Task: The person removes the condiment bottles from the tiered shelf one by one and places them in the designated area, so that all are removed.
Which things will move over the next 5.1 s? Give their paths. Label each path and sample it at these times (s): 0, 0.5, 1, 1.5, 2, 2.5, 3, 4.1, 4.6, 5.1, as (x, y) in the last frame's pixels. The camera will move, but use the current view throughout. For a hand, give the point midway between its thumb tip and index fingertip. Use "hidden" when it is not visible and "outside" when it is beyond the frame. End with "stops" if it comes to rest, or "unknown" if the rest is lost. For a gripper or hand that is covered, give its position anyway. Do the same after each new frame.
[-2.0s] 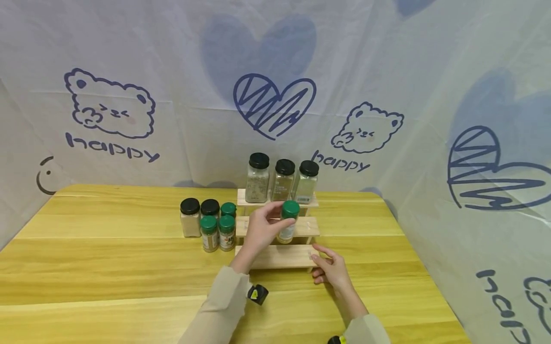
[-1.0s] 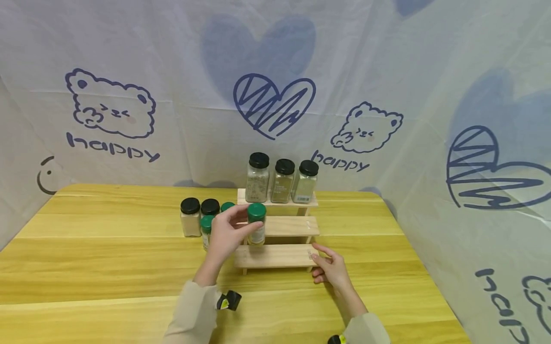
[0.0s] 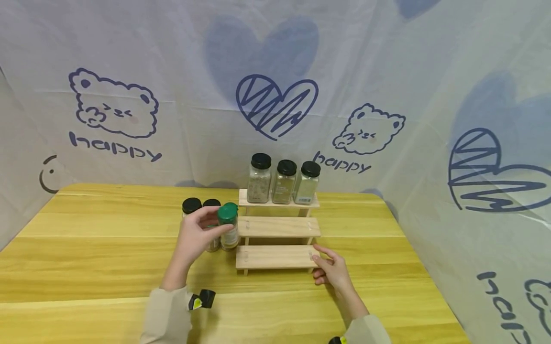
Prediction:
green-capped spice bottle: (228, 226) (215, 227) (201, 227) (193, 229) stops
left hand: (229, 215) (215, 217) (202, 218) (193, 218) (193, 219) (195, 221) (196, 222) (189, 226) (189, 231) (196, 233)

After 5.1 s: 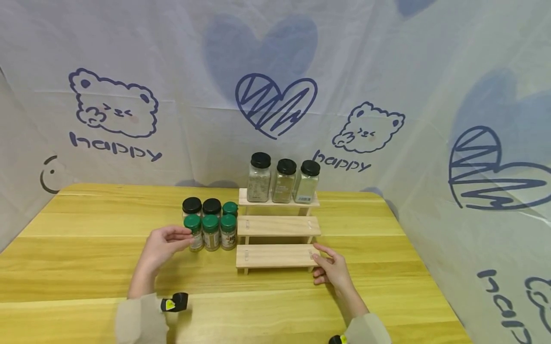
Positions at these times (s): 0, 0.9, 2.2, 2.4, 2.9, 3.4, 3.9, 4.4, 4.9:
left hand: (196, 232) (222, 232) (241, 214) (243, 210) (246, 198) (249, 183) (252, 170) (258, 168) (258, 169)

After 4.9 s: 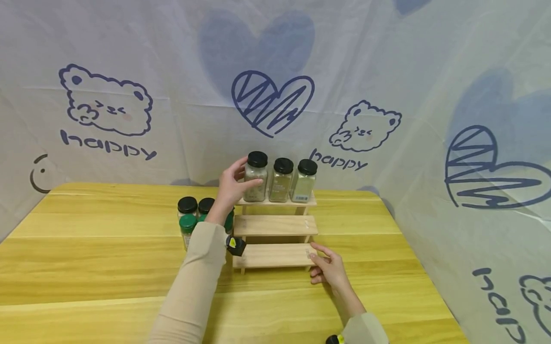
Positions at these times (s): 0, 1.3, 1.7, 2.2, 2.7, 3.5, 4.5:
black-capped glass jar of pale spice: (256, 177) (252, 180) (247, 185) (240, 203) (233, 218) (230, 230) (227, 244)
left hand: (254, 168) (250, 172) (246, 178) (239, 196) (233, 211) (231, 224) (229, 237)

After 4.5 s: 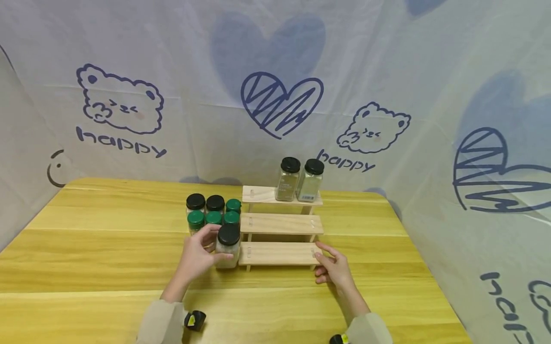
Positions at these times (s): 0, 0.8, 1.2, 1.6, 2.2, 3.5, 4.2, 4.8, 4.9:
left hand: (230, 240) (230, 240) (228, 238) (228, 237) (228, 236) (220, 248) (242, 245) (253, 234) (254, 232)

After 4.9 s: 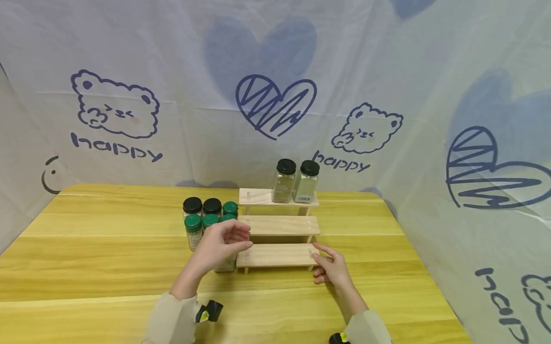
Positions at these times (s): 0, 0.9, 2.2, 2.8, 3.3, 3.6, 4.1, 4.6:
left hand: (251, 234) (257, 222) (276, 197) (274, 182) (277, 174) (282, 172) stops

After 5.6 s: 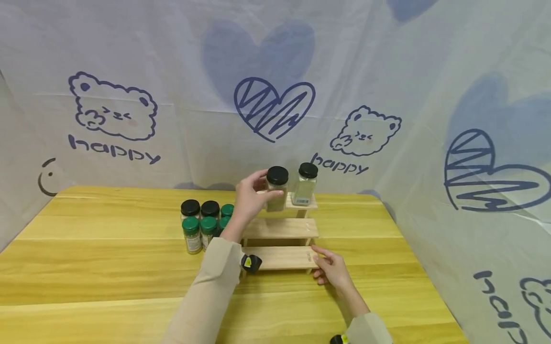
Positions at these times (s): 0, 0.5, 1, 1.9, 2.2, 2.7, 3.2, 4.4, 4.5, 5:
black-capped glass jar of brown spice: (276, 189) (272, 202) (267, 214) (263, 244) (257, 252) (246, 264) (225, 270) (194, 258) (194, 257) (198, 255)
left hand: (275, 180) (271, 193) (268, 206) (263, 236) (258, 242) (247, 256) (228, 262) (197, 249) (197, 248) (200, 245)

